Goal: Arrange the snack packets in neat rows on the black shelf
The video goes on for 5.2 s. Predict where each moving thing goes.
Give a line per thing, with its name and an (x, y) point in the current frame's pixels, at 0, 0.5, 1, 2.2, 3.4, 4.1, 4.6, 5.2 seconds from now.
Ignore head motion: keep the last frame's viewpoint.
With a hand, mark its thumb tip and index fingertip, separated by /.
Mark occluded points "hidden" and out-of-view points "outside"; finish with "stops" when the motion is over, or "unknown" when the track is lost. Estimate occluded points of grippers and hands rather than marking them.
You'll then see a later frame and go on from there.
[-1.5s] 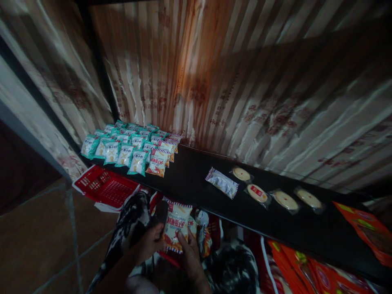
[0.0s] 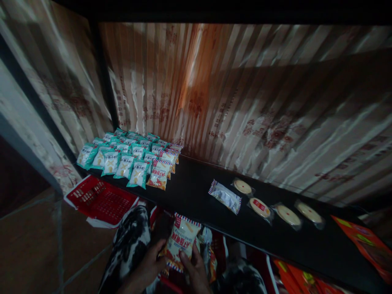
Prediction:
cream and orange snack packet with striped ends: (182, 241) (187, 230) (188, 218) (186, 197) (190, 174) (191, 165) (190, 161) (188, 158)
left hand: (169, 259)/(171, 243) (175, 235)/(175, 228) (176, 220)/(178, 219) (176, 198)/(178, 196) (182, 178)/(182, 176) (184, 169)/(186, 167) (185, 163)/(187, 163) (186, 163)/(184, 161)
right hand: (184, 251)/(183, 239) (187, 239)/(185, 231) (190, 227)/(195, 214) (190, 205)/(196, 197) (194, 182)/(197, 180) (193, 174)/(192, 171) (191, 170)/(192, 166) (189, 166)/(190, 162)

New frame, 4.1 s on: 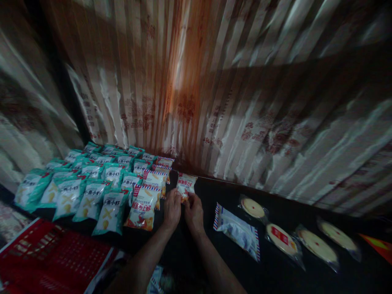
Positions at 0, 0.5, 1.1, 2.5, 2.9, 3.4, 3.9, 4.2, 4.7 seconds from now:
cream and orange snack packet with striped ends: (185, 186) (183, 180) (181, 175) (179, 175) stops
left hand: (177, 193)/(178, 190) (176, 185)/(179, 182) (178, 183)/(176, 179) (177, 186)/(178, 180) (177, 186)/(178, 180) (177, 186)/(178, 180) (184, 193)/(187, 187) (188, 217)/(194, 214) (186, 281)/(195, 264)
right hand: (188, 200)/(187, 195) (186, 193)/(186, 185) (182, 187)/(183, 180) (182, 189)/(182, 181) (182, 190)/(182, 181) (182, 190)/(182, 181) (187, 197)/(188, 189) (192, 220)/(188, 210) (193, 278)/(187, 255)

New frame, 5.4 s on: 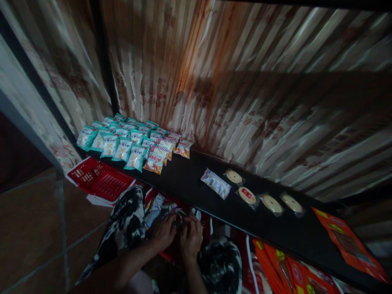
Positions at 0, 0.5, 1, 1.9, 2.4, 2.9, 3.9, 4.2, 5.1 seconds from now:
cream and orange snack packet with striped ends: hidden (187, 213) (184, 213) (175, 219) (175, 220) (176, 220) (178, 224) (175, 226) (171, 222)
left hand: (172, 227)/(178, 217) (176, 214)/(180, 210) (175, 216)/(175, 212) (165, 243)/(171, 244) (162, 238)/(169, 229) (160, 237)/(168, 228) (166, 230)/(170, 222) (165, 226)/(168, 223) (165, 226)/(163, 223)
right hand: (187, 225)/(184, 221) (188, 223)/(190, 213) (180, 226)/(178, 220) unknown

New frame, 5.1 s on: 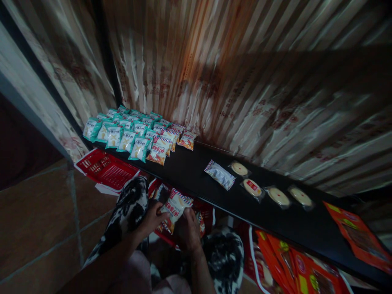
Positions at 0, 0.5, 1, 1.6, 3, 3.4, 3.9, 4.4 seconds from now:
cream and orange snack packet with striped ends: (174, 210) (172, 205) (171, 206) (168, 206) (165, 213) stops
left hand: (168, 214)/(166, 211) (168, 212)/(166, 208) (165, 213)/(162, 207) (167, 214)/(167, 210) (162, 206)/(168, 207) (164, 208)/(169, 207) stops

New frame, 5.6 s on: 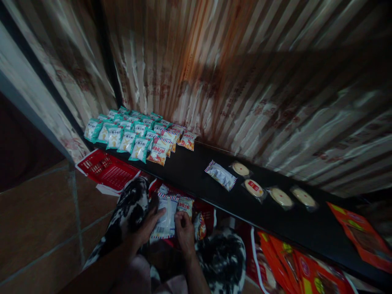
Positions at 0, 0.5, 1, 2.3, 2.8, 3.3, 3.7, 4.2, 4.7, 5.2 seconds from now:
cream and orange snack packet with striped ends: (165, 217) (166, 216) (169, 216) (171, 209) (170, 208) (172, 205) (180, 192) (190, 170) (193, 158) (192, 152)

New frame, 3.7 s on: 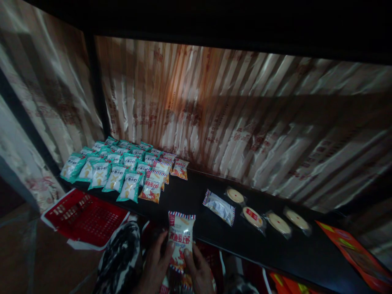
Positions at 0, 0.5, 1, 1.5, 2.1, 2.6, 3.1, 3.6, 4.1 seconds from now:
cream and orange snack packet with striped ends: (180, 239) (187, 208) (188, 191) (186, 183) (184, 178) (182, 175) (181, 173) stops
left hand: (170, 243)/(167, 233) (180, 208)/(180, 202) (180, 190)/(179, 189) (179, 187)/(177, 183) (179, 189)/(178, 178) stops
right hand: (186, 251)/(182, 242) (191, 215)/(187, 214) (189, 196)/(187, 197) (187, 190)/(185, 192) (186, 185)/(184, 186) (185, 180)/(182, 182) (184, 178)/(181, 180) (184, 178)/(183, 180) (184, 176)/(184, 178)

